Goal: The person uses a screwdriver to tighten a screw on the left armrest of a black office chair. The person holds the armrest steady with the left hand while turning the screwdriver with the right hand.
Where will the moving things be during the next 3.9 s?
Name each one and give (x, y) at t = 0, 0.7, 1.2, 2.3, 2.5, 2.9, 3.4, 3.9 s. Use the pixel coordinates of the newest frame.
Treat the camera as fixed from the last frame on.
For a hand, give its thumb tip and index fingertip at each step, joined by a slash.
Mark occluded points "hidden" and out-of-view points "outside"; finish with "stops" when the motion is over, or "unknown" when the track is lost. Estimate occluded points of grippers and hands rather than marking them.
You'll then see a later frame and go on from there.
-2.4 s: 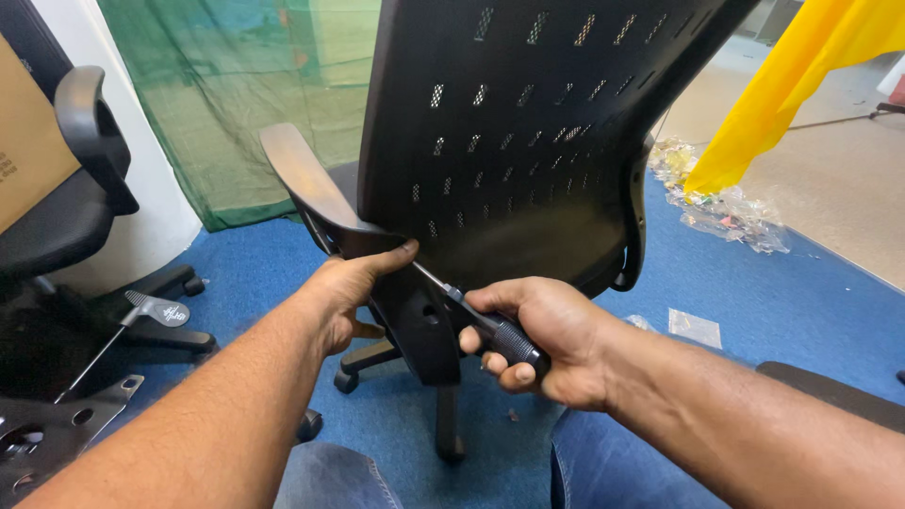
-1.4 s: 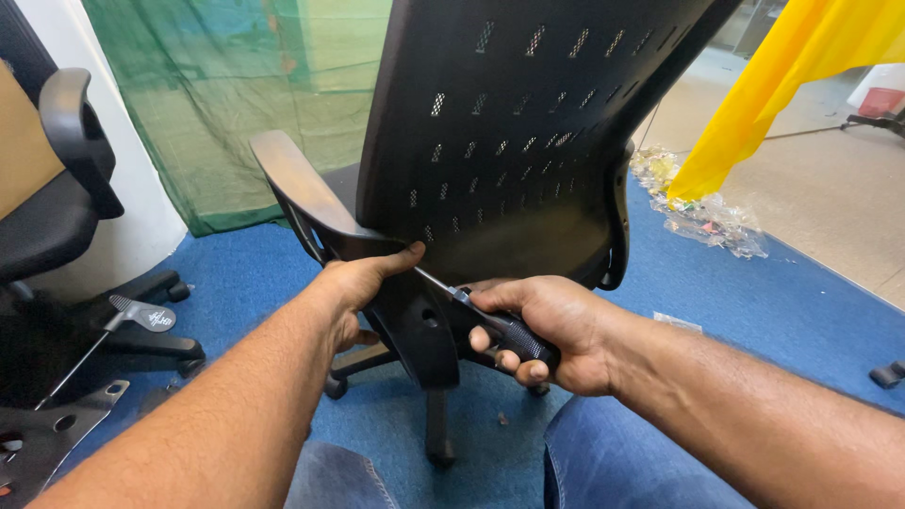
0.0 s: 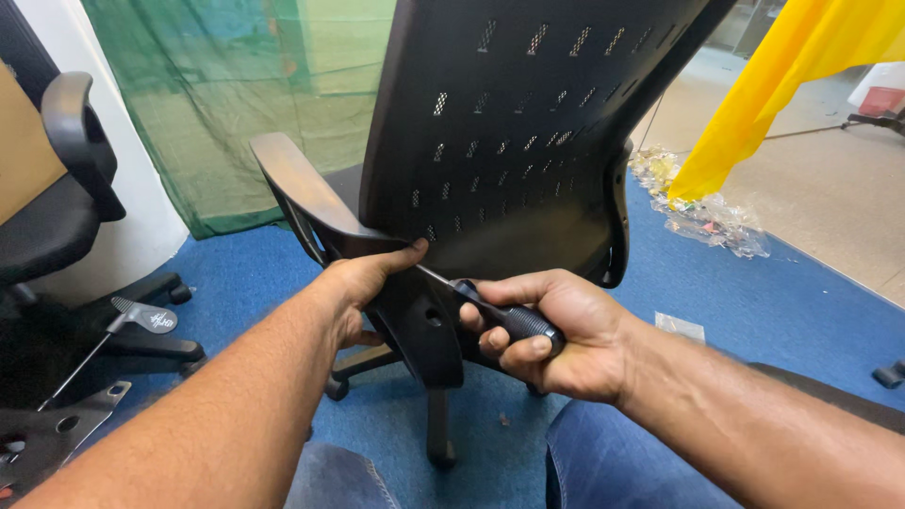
right hand: (484, 284)/(463, 293) (480, 293)/(457, 281) (483, 288)/(460, 281) (462, 302)/(447, 290) (470, 304)/(454, 294) (483, 286)/(456, 295) (482, 304)/(458, 291) (480, 296)/(449, 290)

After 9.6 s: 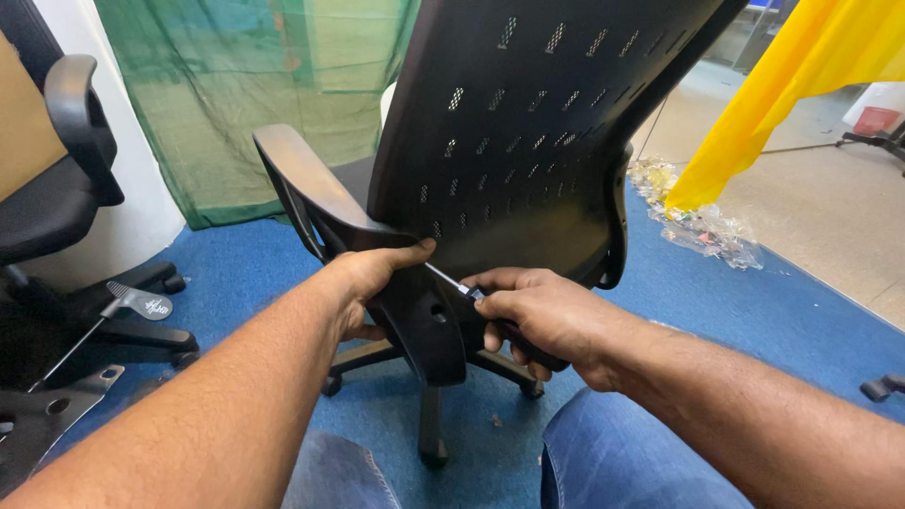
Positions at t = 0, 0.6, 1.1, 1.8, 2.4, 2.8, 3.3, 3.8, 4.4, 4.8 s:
black-handled screwdriver: (498, 320) (501, 320) (507, 313) (480, 296) (500, 302) (488, 313) (500, 317) (507, 326) (499, 335) (497, 336)
right hand: (478, 301)/(463, 293) (483, 292)/(452, 294) (476, 278)/(453, 288) (487, 317)/(472, 282) (507, 271)/(481, 298) (478, 313)/(461, 299) (524, 294)/(500, 326) (529, 294)/(492, 329) (498, 305)/(479, 333) (496, 302)/(472, 339)

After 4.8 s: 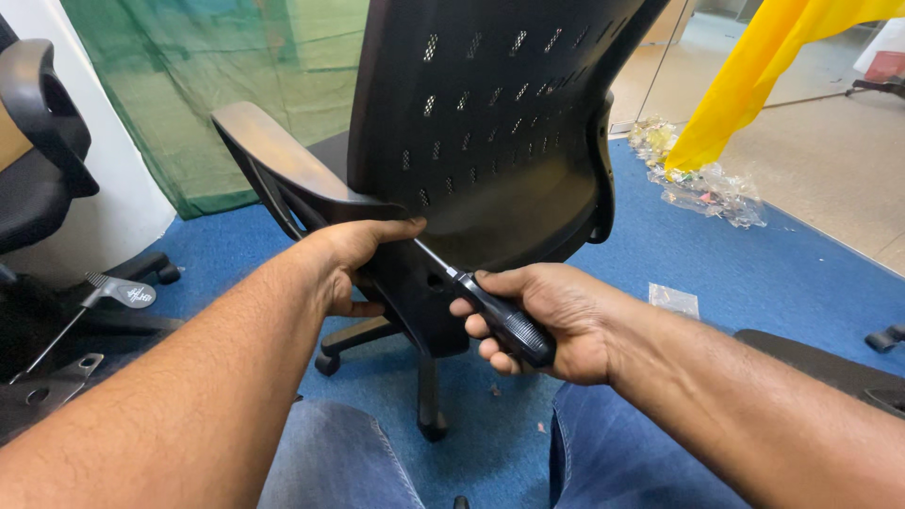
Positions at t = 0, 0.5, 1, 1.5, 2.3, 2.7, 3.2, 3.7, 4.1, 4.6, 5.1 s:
black-handled screwdriver: (489, 307) (493, 300) (485, 313) (479, 306) (483, 306) (489, 304) (470, 311) (490, 279) (502, 269) stops
left hand: (423, 221)/(411, 248) (429, 206)/(414, 244) (427, 221)/(415, 247) (415, 223)/(402, 246) (422, 215)/(408, 244) (428, 220)/(418, 245) (420, 223)/(404, 245) (429, 200)/(380, 190) (443, 199)/(399, 210) (438, 202)/(389, 217) (440, 200)/(389, 218)
right hand: (487, 272)/(463, 311) (489, 269)/(456, 293) (488, 291)/(466, 314) (489, 286)/(455, 308) (501, 275)/(469, 301) (489, 276)/(479, 290) (472, 283)/(449, 308) (497, 248)/(473, 270) (539, 237)/(484, 263) (505, 249)/(497, 272) (506, 237)/(489, 267)

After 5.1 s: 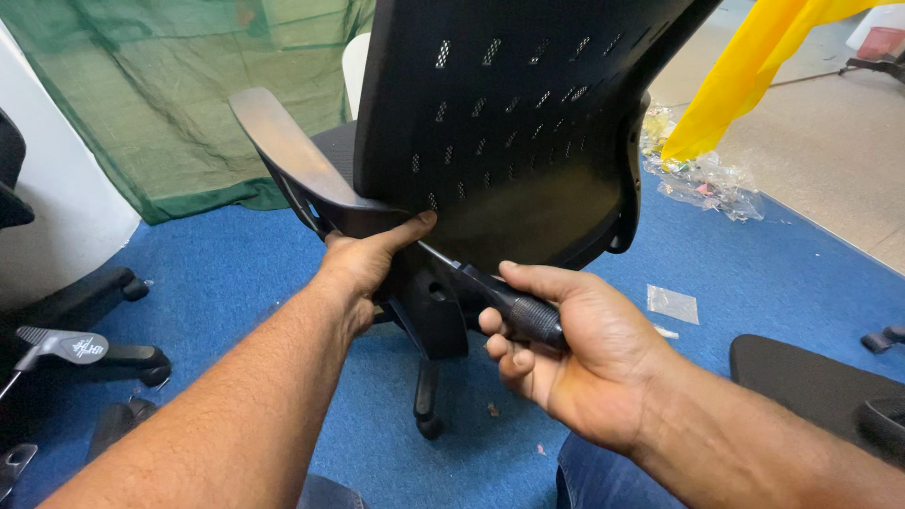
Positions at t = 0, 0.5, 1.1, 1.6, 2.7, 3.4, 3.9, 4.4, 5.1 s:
black-handled screwdriver: (498, 294) (489, 291) (492, 298) (498, 291) (503, 302) (505, 300) (498, 306) (501, 313) (502, 316)
left hand: (433, 216)/(376, 231) (429, 215)/(374, 229) (429, 219)/(381, 234) (430, 217)/(373, 233) (430, 221)/(368, 234) (434, 221)/(394, 228) (435, 220)/(373, 231) stops
right hand: (508, 262)/(489, 294) (504, 268)/(489, 292) (511, 264)/(491, 301) (517, 259)/(498, 287) (540, 254)/(490, 295) (545, 252)/(509, 308) (513, 285)/(499, 311) (524, 285)/(500, 317) (525, 309)/(518, 337)

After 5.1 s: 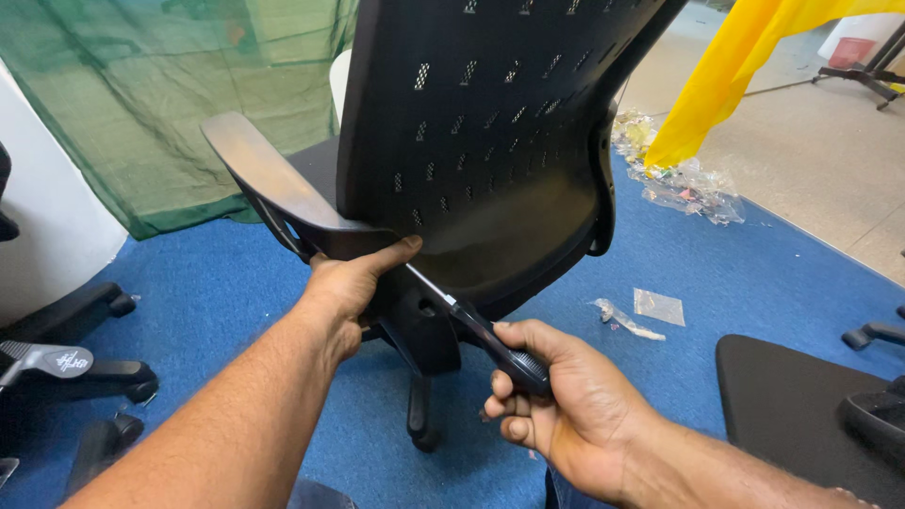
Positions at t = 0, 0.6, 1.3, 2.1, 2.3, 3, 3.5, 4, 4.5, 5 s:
black-handled screwdriver: (482, 332) (484, 330) (482, 324) (494, 311) (491, 309) (490, 313) (487, 310) (482, 315) (486, 308) (491, 302)
right hand: (504, 326)/(498, 353) (510, 314)/(507, 350) (518, 305)/(491, 340) (532, 283)/(503, 318) (525, 298)/(521, 325) (551, 276)/(510, 330) (522, 295)/(510, 319) (515, 309)/(494, 331) (515, 297)/(495, 308) (524, 290)/(511, 315)

